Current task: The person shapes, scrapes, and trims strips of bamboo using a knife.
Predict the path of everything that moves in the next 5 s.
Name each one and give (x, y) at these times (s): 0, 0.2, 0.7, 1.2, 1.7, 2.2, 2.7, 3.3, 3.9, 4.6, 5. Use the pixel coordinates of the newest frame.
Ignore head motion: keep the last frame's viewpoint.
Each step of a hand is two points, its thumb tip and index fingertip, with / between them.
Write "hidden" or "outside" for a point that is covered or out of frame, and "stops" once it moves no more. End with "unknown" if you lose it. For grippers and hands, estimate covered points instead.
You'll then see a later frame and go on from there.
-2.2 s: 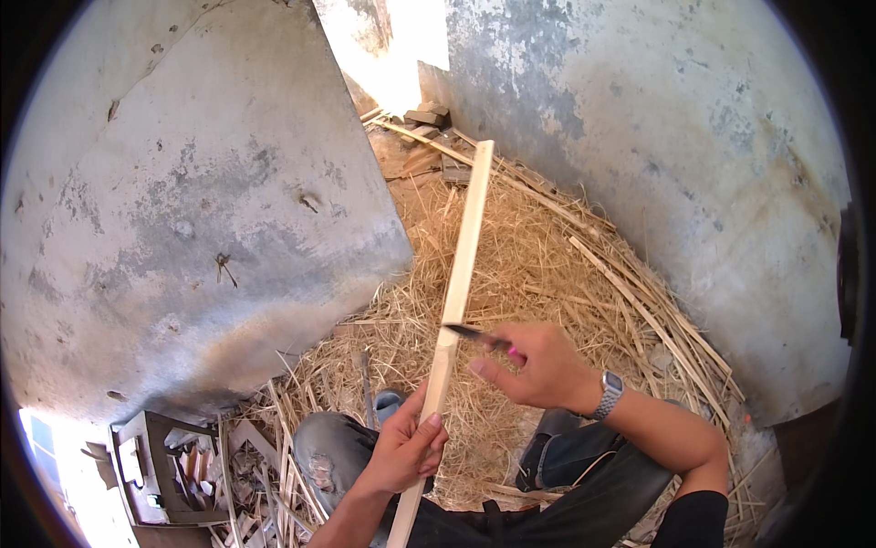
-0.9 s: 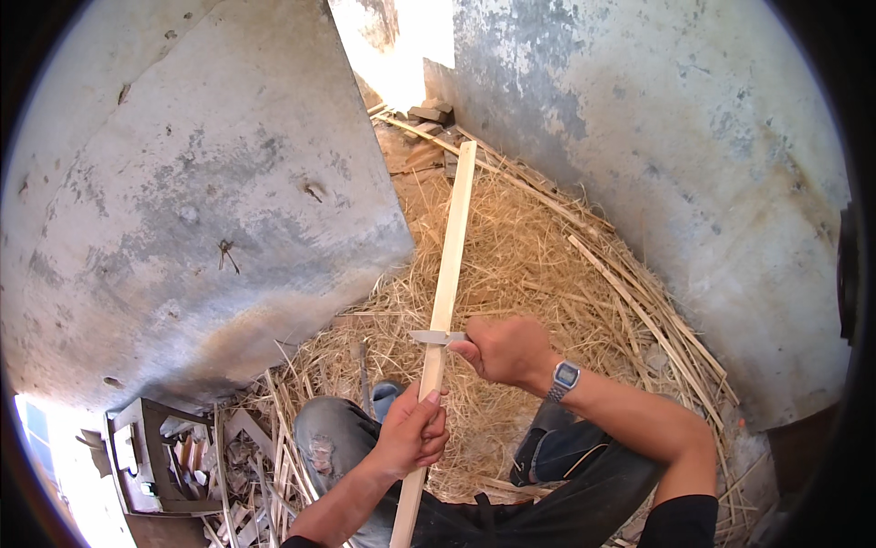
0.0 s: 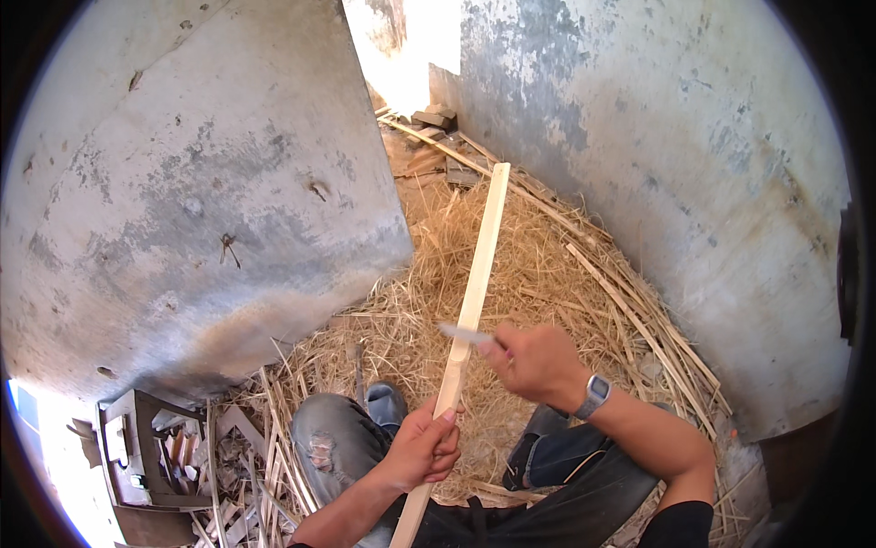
long pale bamboo strip: (462, 349) (466, 353) (451, 359) (446, 363) (479, 378) (460, 362) (442, 365) (464, 362) (454, 354) (456, 344) (455, 343)
small knife with pink handle: (486, 340) (488, 333) (472, 342) (459, 358) (553, 235) (497, 322) (457, 380) (502, 288) (469, 349) (496, 295) (466, 357)
right hand: (492, 337)/(518, 347) (481, 341)/(506, 348) (471, 342)/(493, 352) (455, 363)/(481, 363) (550, 249)/(552, 259) (501, 328)/(522, 340) (454, 387)/(482, 378) (509, 288)/(512, 307) (474, 352)/(489, 360) (504, 300)/(516, 317) (472, 357)/(486, 364)

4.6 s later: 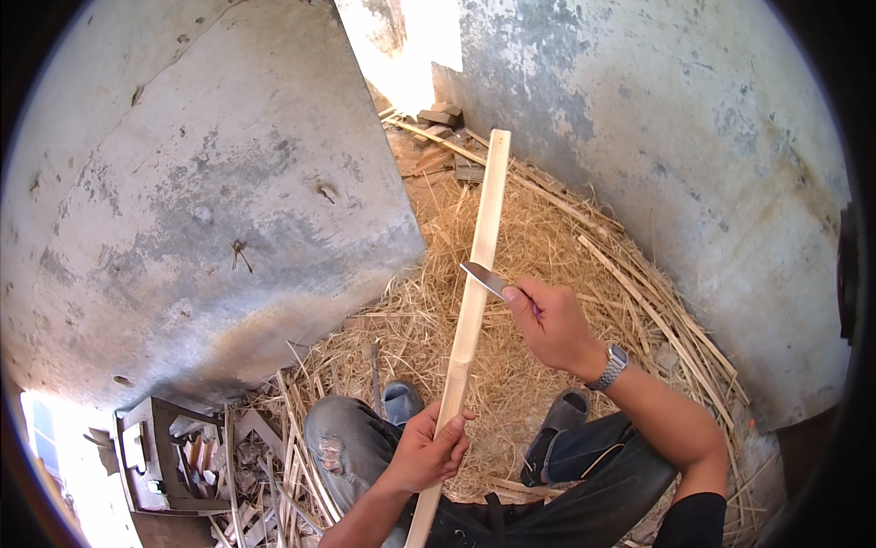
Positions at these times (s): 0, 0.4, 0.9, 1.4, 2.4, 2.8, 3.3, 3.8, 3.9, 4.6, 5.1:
long pale bamboo strip: (465, 340) (464, 340) (448, 338) (498, 363) (466, 355) (466, 357) (458, 345) (500, 357) (483, 360) (442, 353) (402, 339)
small knife with pink handle: (502, 289) (475, 353) (490, 326) (530, 265) (483, 333) (495, 307) (504, 330) (539, 246) (506, 290) (521, 307) (475, 512)
left hand: (459, 418)/(472, 415) (462, 416)/(472, 414) (433, 409)/(456, 423) (462, 417)/(492, 410) (444, 412)/(461, 388) (433, 410)/(461, 384) (431, 406)/(453, 379) (463, 426)/(485, 405) (458, 421)/(478, 401) (426, 410)/(450, 389) (393, 422)/(410, 394)
right hand: (510, 293)/(524, 311) (481, 352)/(496, 359) (492, 339)/(500, 354) (535, 274)/(545, 289) (495, 329)/(511, 341) (490, 335)/(504, 345) (491, 336)/(507, 347) (541, 255)/(551, 273) (514, 297)/(528, 310) (512, 320)/(529, 328) (478, 523)/(490, 509)

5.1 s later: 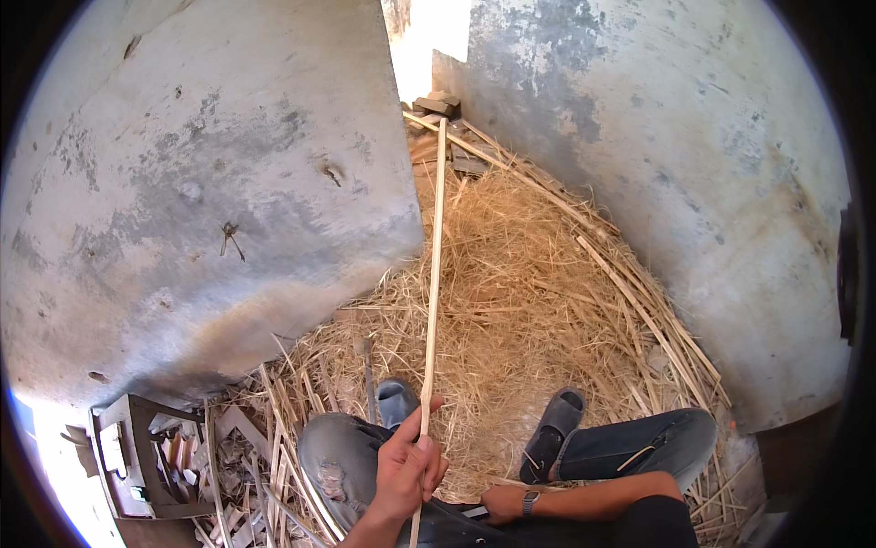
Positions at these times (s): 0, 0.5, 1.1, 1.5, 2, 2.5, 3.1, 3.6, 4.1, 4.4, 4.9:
long pale bamboo strip: (431, 342) (445, 341) (575, 462) (528, 478) (526, 469) (526, 466) (521, 470) (525, 472) (521, 477) (525, 472) (529, 474)
small knife with pink handle: (478, 512) (482, 505) (620, 439) (648, 424) (623, 369) (573, 411) (555, 453) (597, 398) (567, 453) (531, 497) (581, 422)
left hand: (426, 435)/(437, 401) (411, 430)/(457, 410) outside/(517, 505) outside/(480, 515) (479, 538)/(479, 504) (486, 529)/(489, 497) (491, 530)/(490, 496) (494, 533)/(490, 499) (495, 535)/(491, 501) (506, 527)/(505, 494) (511, 526)/(504, 490)
right hand: (483, 523)/(492, 508) (480, 517)/(493, 501) (565, 468)/(579, 410) (653, 438)/(640, 448) (625, 381)/(625, 392) (581, 422)/(588, 427) (571, 449)/(580, 454) (605, 410)/(607, 412) (574, 458)/(585, 460) (550, 491)/(563, 491) (578, 442)/(582, 447)

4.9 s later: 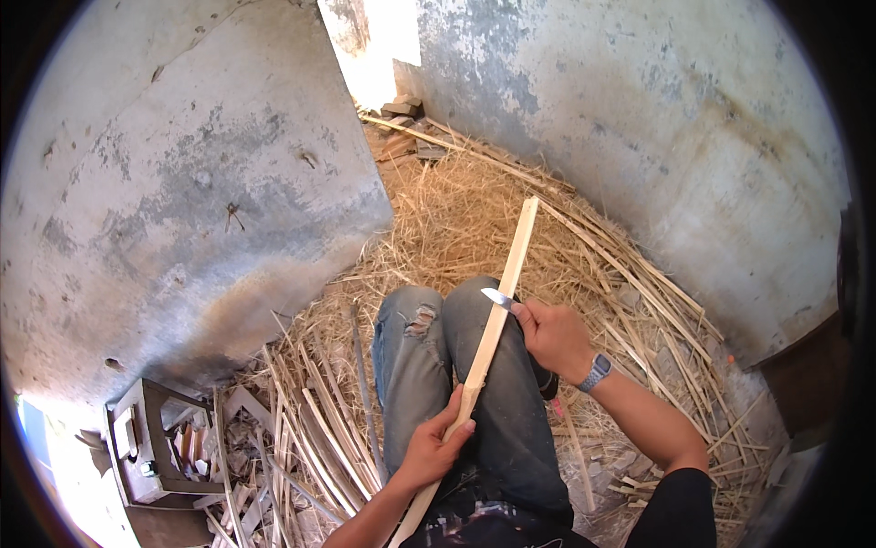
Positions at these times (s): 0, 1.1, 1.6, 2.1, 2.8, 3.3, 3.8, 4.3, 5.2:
small knife with pink handle: (511, 304) (498, 343) (470, 402) (502, 326) (523, 282) (526, 222) (466, 385) (526, 240) (520, 237)
left hand: (471, 423)/(461, 389) (472, 417)/(462, 383) (462, 412)/(467, 383) (473, 414)/(465, 381) (444, 403)/(465, 388) (446, 428)/(463, 409) unknown
right hand: (510, 321)/(521, 332) (504, 338)/(518, 351) (487, 385)/(489, 388) (488, 355)/(502, 344) (523, 294)/(529, 298) (534, 231)/(521, 212) (487, 388)/(456, 372) (535, 251)/(523, 227) (529, 250)/(516, 226)

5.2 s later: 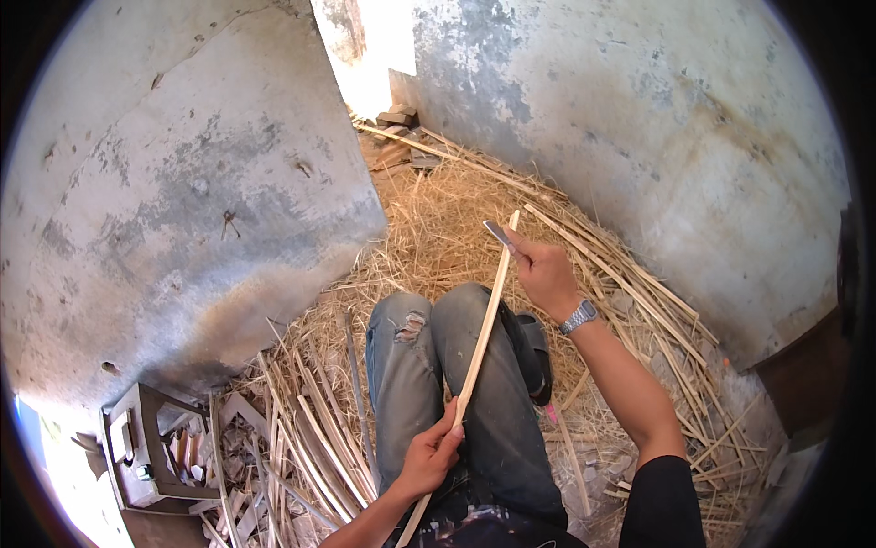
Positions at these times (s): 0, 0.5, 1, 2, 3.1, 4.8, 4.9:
small knife with pink handle: (509, 244) (466, 369) (499, 256) (502, 263) (506, 259) (453, 395) (450, 403)
left hand: (460, 429)/(459, 401) (460, 424)/(462, 397) (437, 429)/(452, 411) (433, 427)/(450, 412) (443, 423)/(459, 404) stops
right hand: (518, 256)/(504, 233) (489, 372)/(464, 351) (510, 262)/(495, 241) (511, 270)/(496, 252) (511, 278)/(493, 252) (477, 393)/(449, 373) (477, 395)/(448, 374)

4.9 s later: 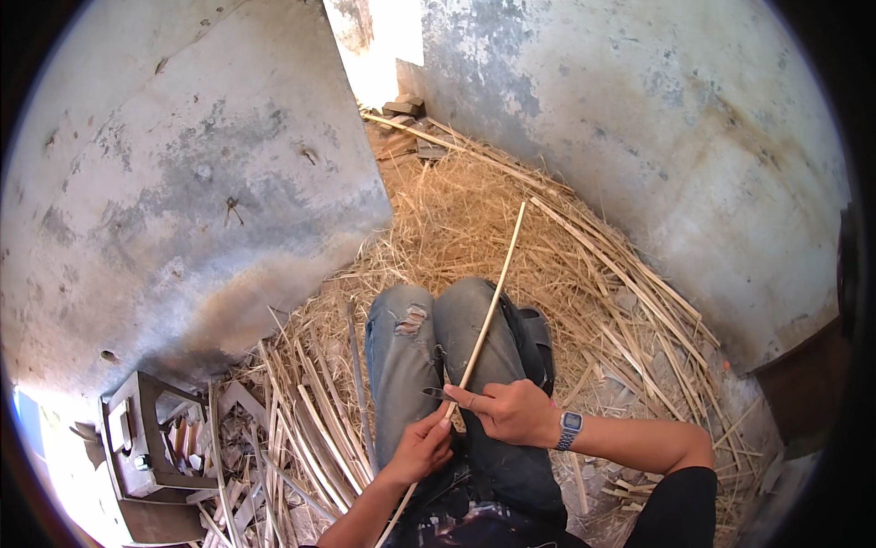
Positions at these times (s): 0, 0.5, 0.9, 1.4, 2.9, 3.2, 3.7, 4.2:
small knife with pink handle: (456, 397) (518, 217) (482, 317) (534, 295) (501, 315) (510, 272) (543, 208) (508, 287)
left hand: (449, 421)/(457, 397) (451, 446)/(449, 416) (453, 444)/(454, 416) (465, 448)/(461, 440) (448, 443)/(455, 453) (450, 442)/(455, 453) (453, 445)/(460, 454) (441, 447)/(451, 456)
right hand: (483, 389)/(455, 368) (527, 225)/(515, 206) (497, 328)/(476, 307) (540, 311)/(532, 287) (509, 326)/(509, 319) (518, 283)/(519, 275) (546, 218)/(548, 216) (519, 292)/(515, 279)

